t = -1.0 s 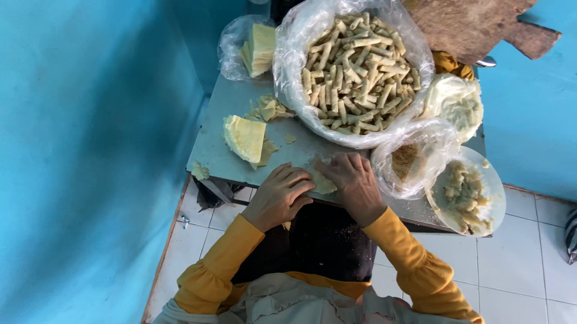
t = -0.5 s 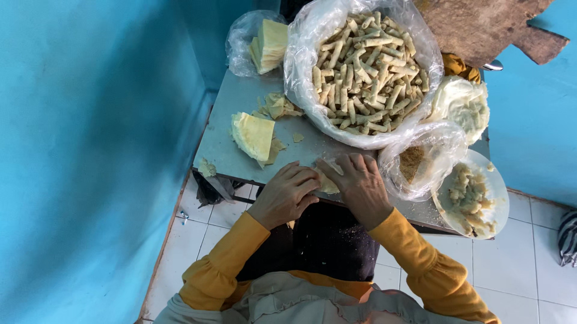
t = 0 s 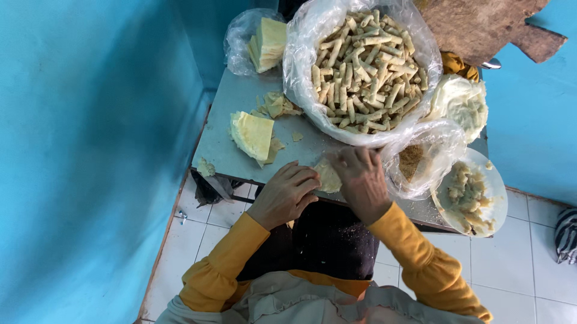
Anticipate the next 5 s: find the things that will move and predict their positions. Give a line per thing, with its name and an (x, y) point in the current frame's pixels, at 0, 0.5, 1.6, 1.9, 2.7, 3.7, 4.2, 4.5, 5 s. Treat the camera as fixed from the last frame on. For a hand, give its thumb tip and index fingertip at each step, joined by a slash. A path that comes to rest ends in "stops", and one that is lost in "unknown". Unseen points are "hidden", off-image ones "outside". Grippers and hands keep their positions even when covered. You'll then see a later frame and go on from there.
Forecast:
left hand: (315, 199)/(317, 186) (317, 200)/(319, 187) (313, 184)/(304, 174) (311, 183)/(305, 176) (319, 194)/(325, 183) (315, 187)/(320, 176) (315, 177)/(318, 171) (310, 177)/(315, 170) (313, 188)/(314, 173)
right hand: (345, 169)/(329, 154) (391, 187)/(375, 176) (361, 168)/(363, 165) (338, 196)/(326, 184) (349, 180)/(351, 159) (340, 186)/(337, 173) (340, 171)/(336, 158) (340, 169)/(336, 157) (339, 184)/(330, 163)

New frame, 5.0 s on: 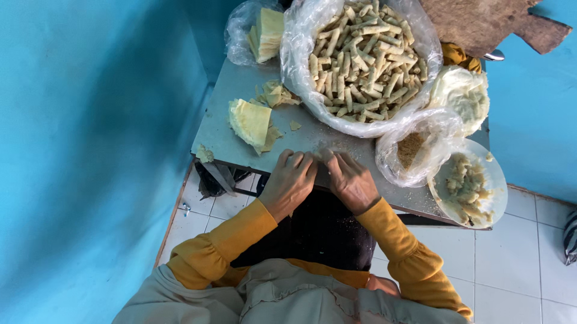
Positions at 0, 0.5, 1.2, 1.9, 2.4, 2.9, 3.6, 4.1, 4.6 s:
pale yellow pastry wrapper: (318, 157) (319, 145) (351, 68) hidden hidden hidden hidden hidden hidden
pale yellow pastry wrapper: hidden hidden hidden (238, 112) (299, 103) (311, 168) (323, 175) (369, 158) (326, 163)
pale yellow pastry wrapper: hidden hidden hidden hidden (297, 105) (308, 166) (317, 175) (272, 135) (253, 127)
left hand: (310, 175)/(311, 161) (320, 154)/(309, 129) (312, 162)/(313, 153) (233, 125)/(221, 110) (239, 118)/(232, 104) (298, 163)/(300, 155) (321, 183)/(317, 172) (255, 128)/(259, 124) (312, 185)/(311, 172)
right hand: (336, 172)/(326, 151) (338, 170)/(325, 131) (356, 104)/(354, 70) (240, 121)/(247, 99) (313, 111)/(318, 93) (328, 180)/(330, 165) (335, 181)/(343, 165) (376, 161)/(386, 155) (440, 186)/(433, 170)

